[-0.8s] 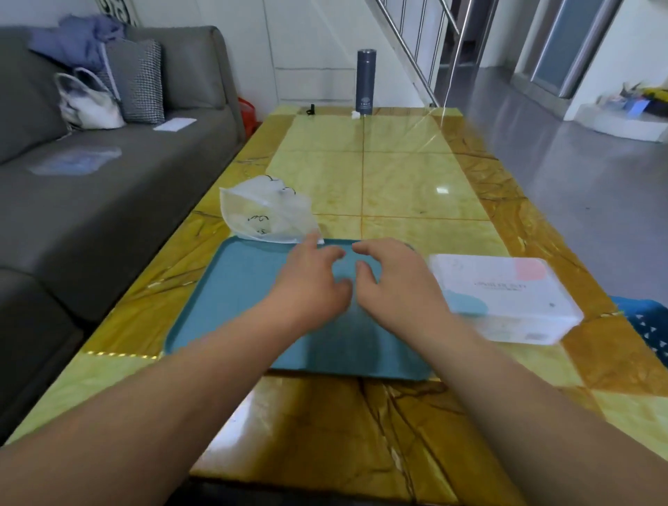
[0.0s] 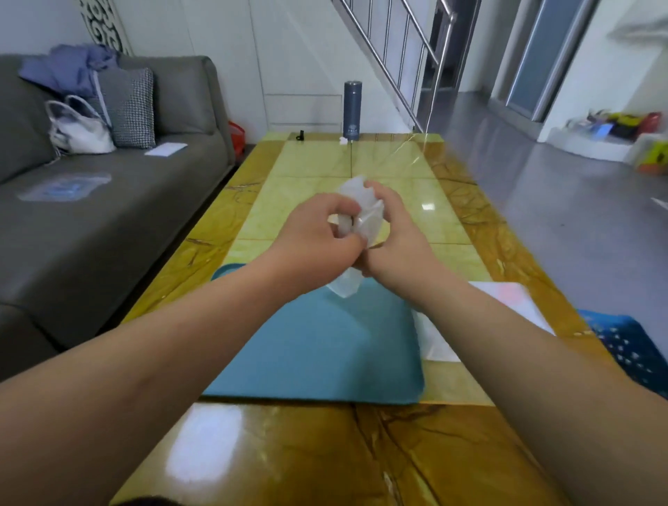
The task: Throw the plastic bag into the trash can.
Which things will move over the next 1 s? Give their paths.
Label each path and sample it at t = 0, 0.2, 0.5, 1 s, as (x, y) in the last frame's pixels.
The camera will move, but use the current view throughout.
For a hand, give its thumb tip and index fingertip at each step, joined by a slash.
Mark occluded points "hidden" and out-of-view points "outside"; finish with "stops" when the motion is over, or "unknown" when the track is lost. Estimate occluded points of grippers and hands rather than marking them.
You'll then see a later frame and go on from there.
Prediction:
translucent white plastic bag: (357, 232) (475, 273) outside outside
left hand: (360, 235)/(361, 212) (460, 244)/(469, 233) outside outside
right hand: (343, 248)/(362, 185) (448, 244)/(458, 212) outside outside

